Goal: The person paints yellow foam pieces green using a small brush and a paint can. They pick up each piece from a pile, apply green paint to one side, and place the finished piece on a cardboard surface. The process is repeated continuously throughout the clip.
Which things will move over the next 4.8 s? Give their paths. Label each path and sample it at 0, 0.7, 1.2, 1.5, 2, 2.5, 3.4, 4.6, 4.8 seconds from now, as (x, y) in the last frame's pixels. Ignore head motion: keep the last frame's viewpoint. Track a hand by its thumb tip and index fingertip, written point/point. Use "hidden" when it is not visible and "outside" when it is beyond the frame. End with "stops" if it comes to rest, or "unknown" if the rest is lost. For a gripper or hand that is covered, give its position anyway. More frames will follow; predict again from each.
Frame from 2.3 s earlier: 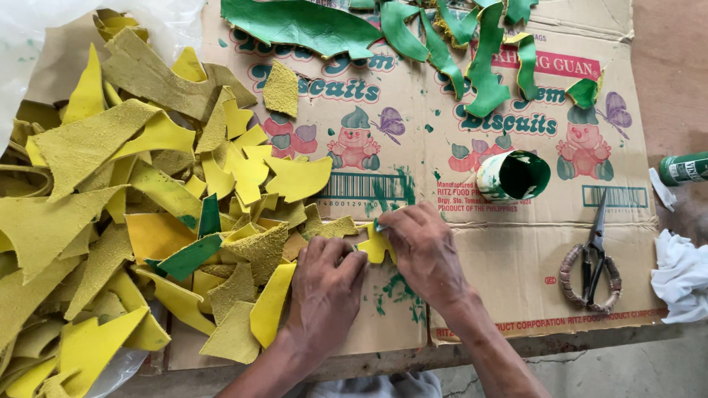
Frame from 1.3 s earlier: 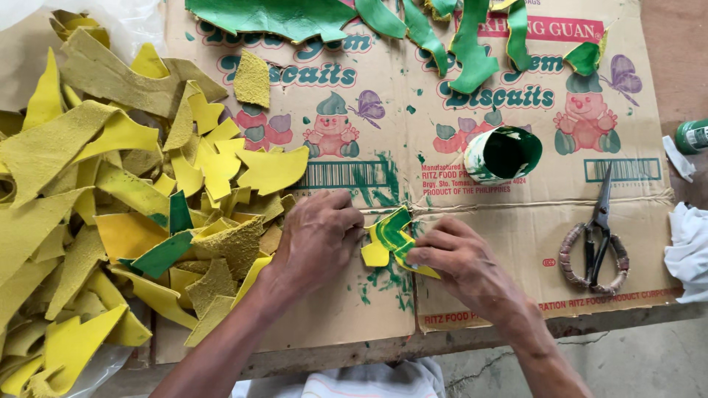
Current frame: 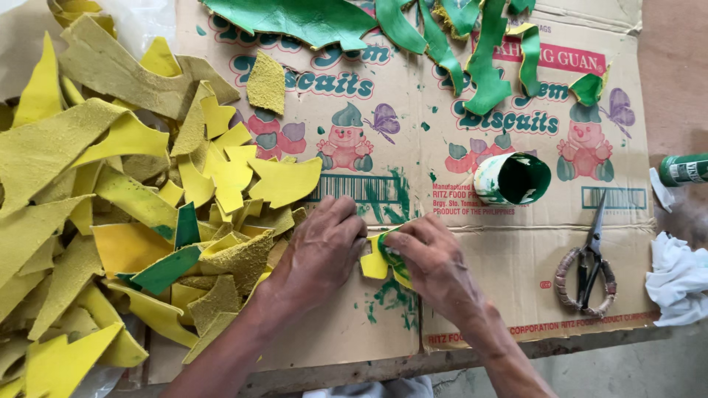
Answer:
small paint-soaked cloth dauber: (388, 247) (374, 255) (370, 268) (374, 266) (375, 274) (375, 278) (379, 261) (392, 259) (414, 261)
left hand: (366, 244)/(357, 237) (364, 243)/(357, 236) (361, 238)/(354, 236) (361, 240)/(355, 237) (361, 240)/(354, 237) (359, 242)/(354, 237) (360, 243)/(354, 236) (351, 223)/(355, 216) (362, 225)/(361, 219)
right hand: (401, 251)/(387, 240) (388, 262)/(378, 249) (388, 275)/(370, 261) (389, 268)/(372, 257) (395, 278)/(374, 264) (388, 271)/(370, 270) (389, 262)/(378, 252) (405, 260)/(387, 252) (427, 265)/(413, 252)

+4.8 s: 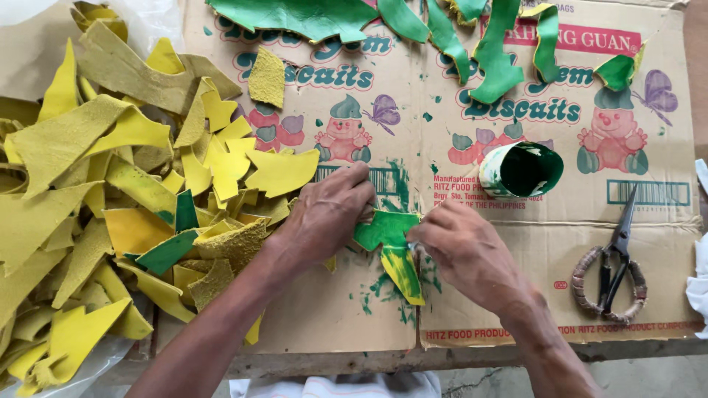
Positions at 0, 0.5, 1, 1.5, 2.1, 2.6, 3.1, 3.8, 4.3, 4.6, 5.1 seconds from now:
T-shaped foam piece: (393, 238) (390, 237) (378, 228) (393, 235) (392, 236) (390, 234) (390, 237) (388, 230) (387, 232) stops
small paint-soaked cloth dauber: (414, 244) (402, 249) (381, 251) (416, 308) (410, 254) (416, 267) (401, 255) (395, 245) (401, 253) (396, 307) (382, 211)
left hand: (363, 208)/(362, 202) (367, 206)/(365, 200) (367, 204)/(365, 197) (365, 201)/(365, 198) (368, 201)/(367, 196) (367, 195)/(367, 193) (370, 195)/(367, 192) (370, 194)/(374, 188) (371, 197)/(366, 174) stops
right hand: (428, 249)/(413, 236) (410, 254)/(402, 237) (395, 256)/(378, 240) (427, 307)/(410, 298) (414, 256)/(410, 243) (429, 270)/(420, 258) (411, 260)/(402, 248) (399, 248)/(395, 237) (411, 259)/(405, 246) (413, 312)/(393, 298) (397, 214)/(380, 207)

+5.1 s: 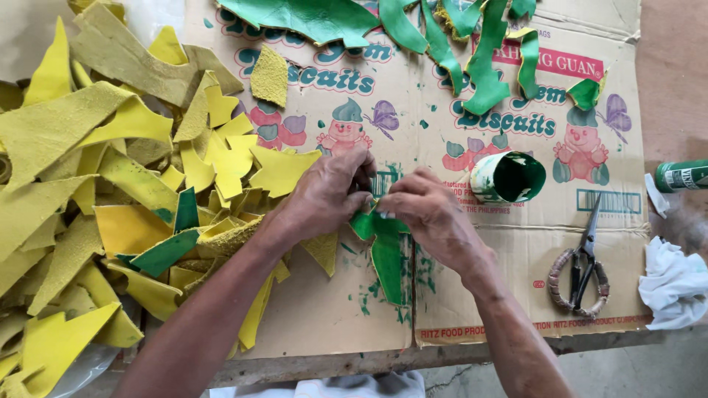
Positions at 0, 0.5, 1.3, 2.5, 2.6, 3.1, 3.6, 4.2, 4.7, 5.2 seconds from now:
T-shaped foam piece: (384, 237) (385, 232) (385, 228) (370, 262) (364, 222) (362, 217) (377, 230) (370, 225) (370, 225) (380, 232)
small paint-soaked cloth dauber: (382, 211) (402, 222) (402, 208) (361, 224) (359, 259) (360, 239) (409, 214) (381, 234) (377, 236) (400, 254)
left hand: (369, 197)/(369, 172) (369, 196)/(368, 170) (368, 192)/(367, 170) (368, 192)/(365, 171) (366, 188)/(363, 169) (364, 187)/(362, 169) (293, 215)/(315, 182) (361, 185)/(366, 185) (360, 191)/(361, 190) (361, 192)/(363, 189)
right hand: (396, 215)/(380, 207) (413, 221)/(396, 216) (406, 211)/(400, 199) (365, 223)/(361, 212) (369, 264)/(360, 254) (372, 242)/(360, 231) (412, 216)/(410, 202) (388, 235)/(377, 223) (381, 236)/(374, 225) (409, 259)/(401, 245)

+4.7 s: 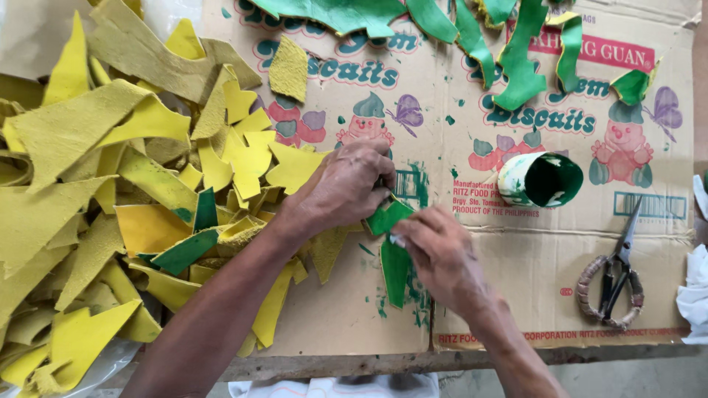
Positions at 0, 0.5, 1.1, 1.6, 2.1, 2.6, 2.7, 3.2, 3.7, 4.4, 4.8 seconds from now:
T-shaped foam piece: (389, 228) (400, 235) (399, 238) (397, 235) (393, 229) (395, 247) (393, 228) (398, 238) (397, 238) (401, 232) (397, 235)
small paint-soaked cloth dauber: (397, 239) (421, 260) (412, 221) (400, 308) (393, 258) (394, 225) (390, 255) (442, 252) (443, 262) (397, 345) (395, 205)
right hand: (401, 239)/(394, 228) (429, 264)/(422, 250) (413, 229)/(403, 218) (407, 308)/(399, 298) (400, 258)/(393, 247) (400, 228)/(394, 215) (400, 254)/(391, 245) (442, 254)/(437, 240) (449, 256)/(444, 248) (412, 341)/(400, 323) (402, 212)/(400, 200)

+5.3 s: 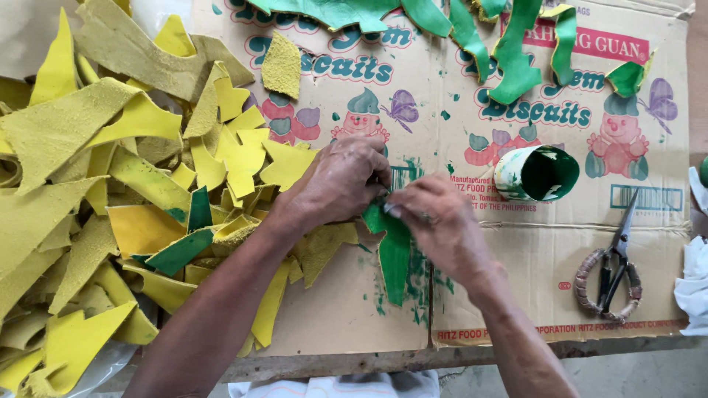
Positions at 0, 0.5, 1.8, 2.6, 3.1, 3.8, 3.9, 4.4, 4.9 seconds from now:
T-shaped foam piece: (394, 234) (395, 233) (442, 94) (456, 84) stops
small four-sided foam piece: (281, 65) (281, 65) (281, 65) (281, 65) (281, 65) (376, 145) (398, 203) (419, 249) (418, 257)
small paint-soaked cloth dauber: (392, 209) (415, 303) (434, 264) (430, 267) (436, 250) (435, 247) (444, 251) (561, 225) (551, 231)
left hand: (379, 189)/(383, 184) (383, 192)/(383, 182) (430, 116)/(413, 19) (455, 107)/(438, 14) (384, 93)/(377, 58) (344, 144)/(356, 124) (371, 194)/(386, 179) (405, 255)/(410, 229) (405, 260)/(408, 237)
right hand: (396, 211)/(392, 199) (422, 310)/(418, 297) (430, 267)/(439, 254) (429, 271)/(437, 259) (441, 261)/(440, 242) (448, 254)/(442, 233) (455, 256)/(450, 236) (559, 237)/(574, 220) (557, 232)/(571, 217)

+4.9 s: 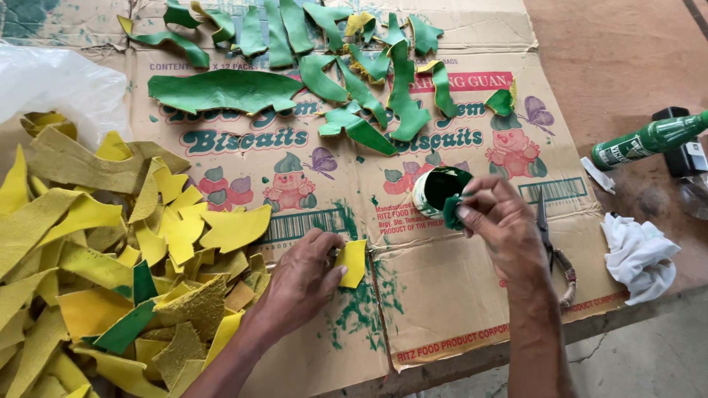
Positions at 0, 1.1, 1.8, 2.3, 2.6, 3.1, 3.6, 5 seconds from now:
small four-sided foam piece: (351, 263) (349, 263) (350, 276) (343, 273) (342, 274) (338, 268) stops
small paint-soaked cloth dauber: (454, 211) (447, 184) (449, 185) (385, 242) (346, 256) (341, 264) (349, 249) (343, 288)
left hand: (343, 270)/(340, 249) (347, 290)/(349, 239) (343, 302)/(342, 260) (325, 293)/(322, 271) (330, 300)/(321, 292) (327, 298)/(322, 292) (327, 298)/(322, 295) (318, 294)/(298, 266)
right hand: (459, 211)/(463, 195) (450, 185)/(447, 176) (455, 181)/(451, 178) (393, 247)/(387, 234) (358, 258)/(347, 248) (347, 266)/(341, 257) (356, 250)/(352, 242) (358, 294)/(336, 280)

